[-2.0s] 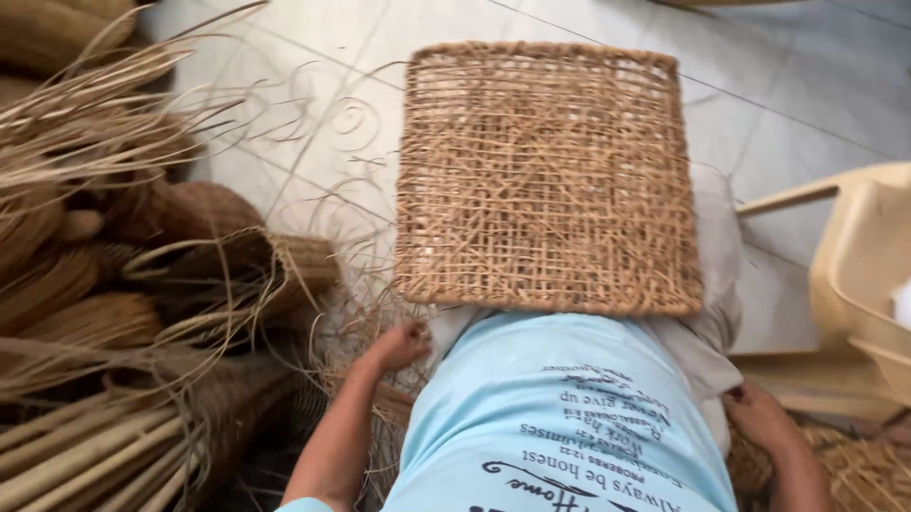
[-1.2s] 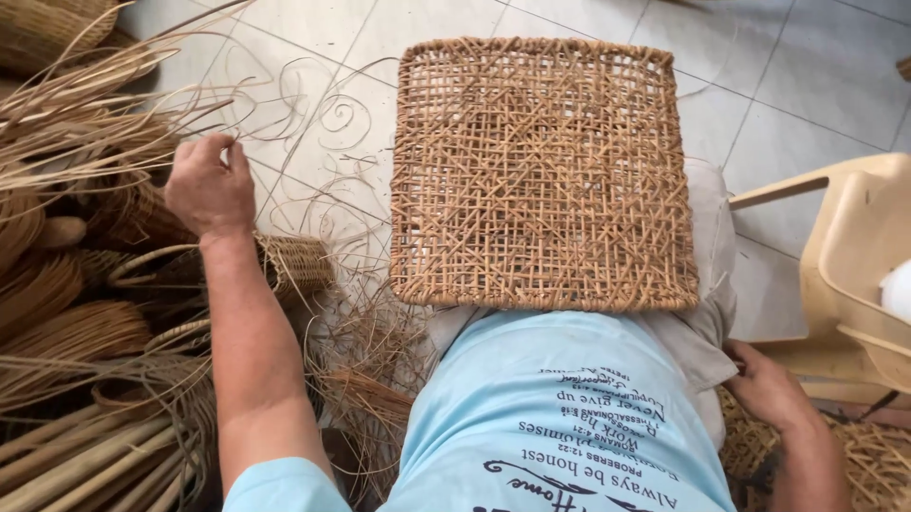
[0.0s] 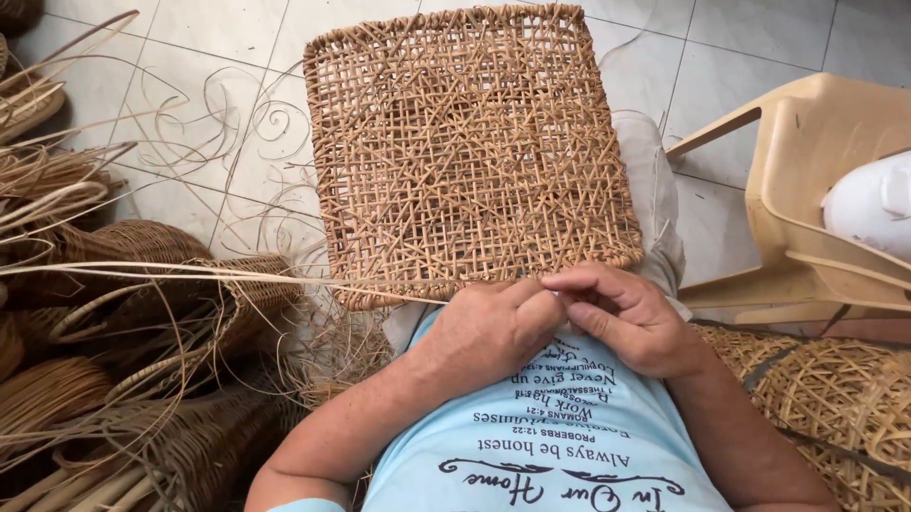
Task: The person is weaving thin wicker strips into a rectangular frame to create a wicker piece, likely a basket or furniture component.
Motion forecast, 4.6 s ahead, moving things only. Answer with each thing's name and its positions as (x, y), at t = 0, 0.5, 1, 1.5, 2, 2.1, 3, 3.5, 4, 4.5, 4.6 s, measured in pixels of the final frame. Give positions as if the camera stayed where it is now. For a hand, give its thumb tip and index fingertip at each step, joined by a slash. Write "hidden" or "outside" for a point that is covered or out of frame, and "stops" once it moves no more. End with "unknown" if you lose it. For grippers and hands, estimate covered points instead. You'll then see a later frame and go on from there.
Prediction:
long thin wicker strip: (313, 282) (479, 276) (504, 185) (494, 204) (478, 205) (478, 203) (458, 159) (562, 180) (599, 155) (774, 306) (784, 278)
left hand: (561, 321)/(549, 312) (423, 289)/(422, 256) (371, 263)/(376, 254) (599, 320)/(568, 310) (357, 244)/(348, 235) (416, 257)/(413, 256) (254, 180)/(239, 156) (524, 185)/(537, 177) (619, 231)/(621, 224) (576, 261)/(611, 215) (508, 256)/(532, 219)

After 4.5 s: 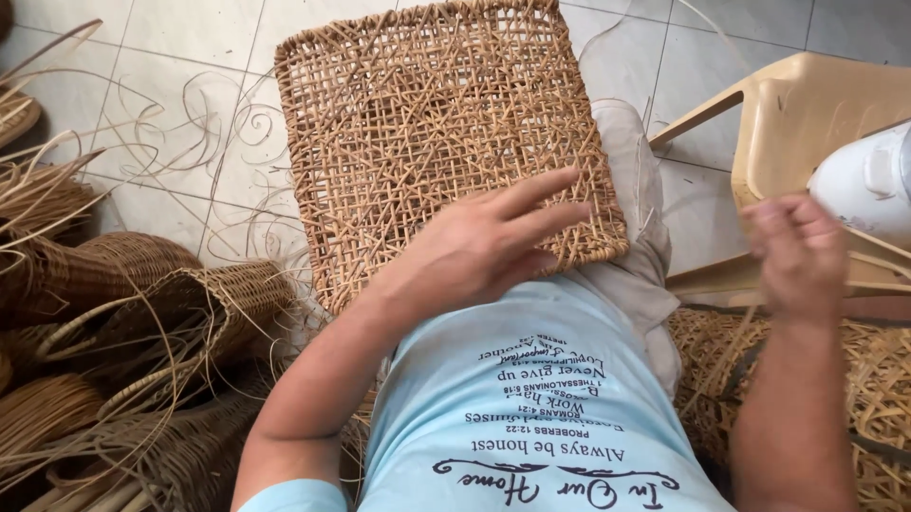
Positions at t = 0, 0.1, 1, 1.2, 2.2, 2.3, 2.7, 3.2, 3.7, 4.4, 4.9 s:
long thin wicker strip: (762, 292) (772, 262) (561, 284) (542, 272) (530, 288) (527, 292) (534, 325) (526, 324) (534, 307) (636, 207) (559, 207)
left hand: (557, 257)/(589, 208) (487, 255)/(508, 217) (534, 300)/(550, 289) (517, 276)/(529, 263) (491, 276)/(489, 275) (497, 285)/(503, 280) (531, 351)/(537, 337) (534, 345)/(527, 321) (513, 337)/(514, 306) (350, 252)/(312, 216) (379, 258)/(331, 221)
right hand: (756, 205)/(753, 215) (785, 194)/(808, 184) (569, 252)/(564, 241) (557, 283)/(554, 252) (562, 289)/(556, 293) (559, 292)/(555, 296) (533, 318)/(528, 319) (519, 325)/(530, 325) (541, 300)/(544, 304) (637, 216)/(630, 224) (561, 208)/(560, 217)

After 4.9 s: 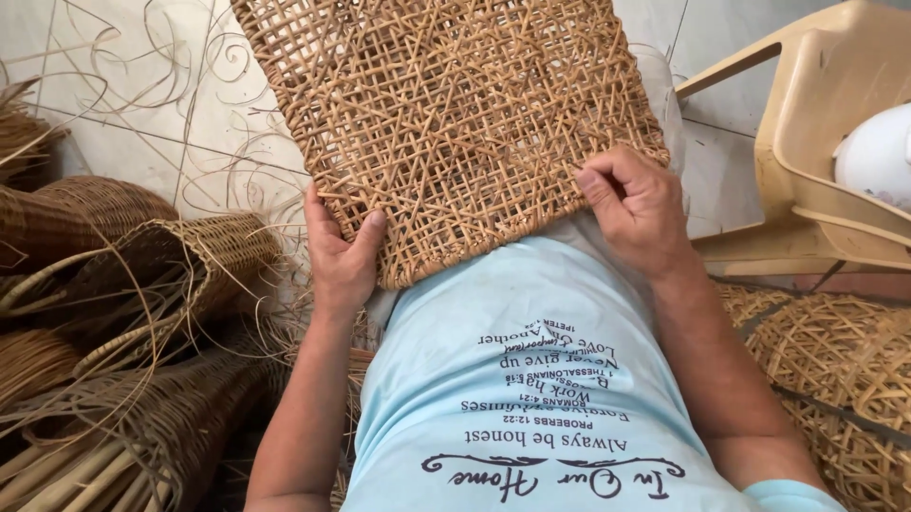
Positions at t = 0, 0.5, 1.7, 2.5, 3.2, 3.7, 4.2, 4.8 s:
long thin wicker strip: (578, 169) (573, 181) (574, 180) (578, 177) (532, 248) (524, 234) (539, 255) (534, 254)
left hand: (369, 219)/(315, 175) (374, 213)/(308, 168) (362, 214)/(311, 182) (405, 220)/(368, 178) (519, 247)/(526, 233) (484, 212)/(495, 203) (509, 251)/(518, 241) (513, 255)/(507, 246)
right hand: (581, 170)/(579, 180) (576, 183)/(579, 191) (577, 181)/(578, 192) (577, 178)/(576, 185) (545, 248)/(532, 245) (548, 240)/(538, 239) (566, 256)/(555, 257) (560, 262)/(551, 257)

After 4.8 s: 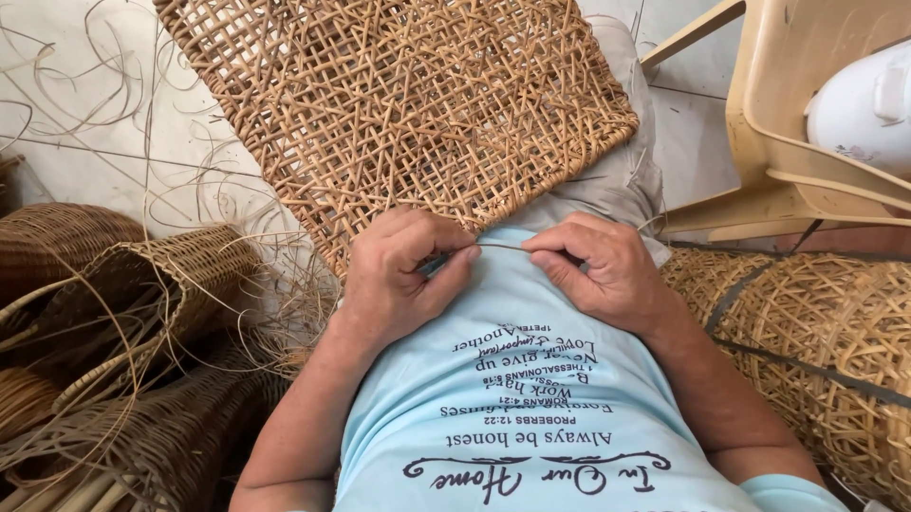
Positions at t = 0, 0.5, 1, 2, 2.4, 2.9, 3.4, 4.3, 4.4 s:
long thin wicker strip: (504, 246) (500, 281) (507, 306) (507, 291) (504, 293) (506, 297) (510, 265) (537, 288) (537, 287)
left hand: (482, 249)/(475, 241) (483, 287)/(483, 275) (494, 339)/(504, 311) (482, 294)/(494, 287) (492, 302)/(495, 290) (502, 319)/(499, 295) (466, 276)/(460, 287) (501, 285)/(487, 288) (501, 282)/(487, 286)
right hand: (532, 252)/(522, 248) (515, 284)/(508, 276) (519, 304)/(508, 299) (525, 295)/(512, 289) (519, 296)/(506, 291) (517, 297)/(504, 291) (548, 375)/(530, 335) (541, 300)/(529, 286) (541, 299)/(530, 285)

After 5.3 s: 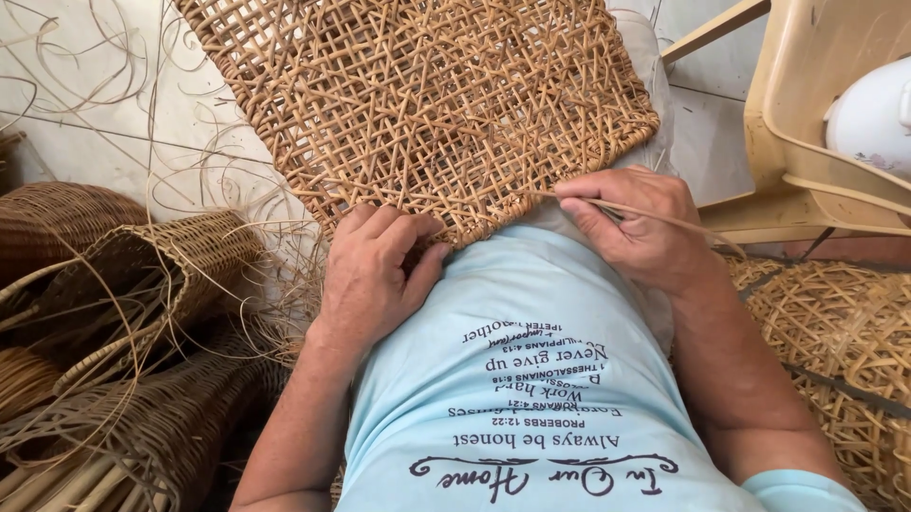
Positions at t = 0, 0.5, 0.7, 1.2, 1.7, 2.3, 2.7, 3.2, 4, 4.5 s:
long thin wicker strip: (562, 198) (548, 182) (549, 181) (542, 191) (544, 187) (543, 185) (539, 184) stops
left hand: (447, 245)/(436, 227) (452, 240)/(442, 221) (454, 238)/(447, 217) (455, 238)/(445, 220) (454, 236)/(445, 219) (457, 236)/(449, 217) (481, 207)/(475, 194) (482, 198)/(470, 199) (479, 203)/(465, 197) (489, 200)/(472, 198)
right hand: (564, 192)/(553, 187) (557, 180)/(546, 175) (554, 182)/(543, 180) (545, 190)/(540, 192) (552, 182)/(545, 181) (551, 177)/(544, 177) (548, 177)/(536, 174) stops

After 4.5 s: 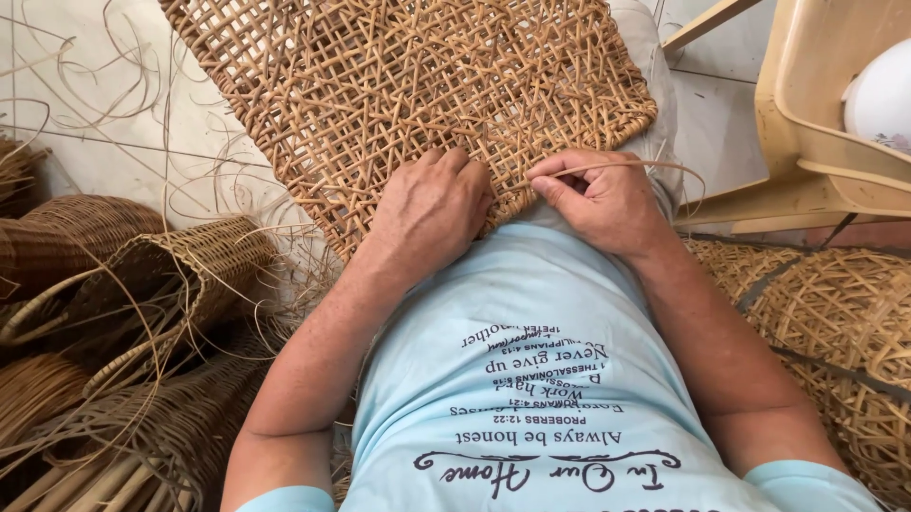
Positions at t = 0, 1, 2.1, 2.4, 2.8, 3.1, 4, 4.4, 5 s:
square woven wicker panel: (406, 65) (407, 65) (405, 75) (405, 75) (405, 75) (405, 75) (412, 65) (391, 56) (367, 33)
long thin wicker strip: (527, 181) (519, 183) (456, 188) (444, 185) (408, 184) (403, 187) (455, 184) (469, 195) (516, 195)
left hand: (484, 199)/(467, 198) (457, 200)/(442, 196) (407, 195)/(400, 160) (373, 181)/(373, 180) (254, 178)/(257, 172) (217, 177)/(222, 173) (281, 112)/(289, 119) (307, 116)/(316, 122) (294, 106)/(304, 110)
right hand: (533, 175)/(525, 174) (529, 176)/(523, 172) (528, 188)/(524, 179) (529, 186)/(522, 176) (534, 186)/(525, 176) (536, 188)/(533, 183) (538, 186)/(536, 178) (540, 198)/(535, 187) (544, 203)/(540, 191)

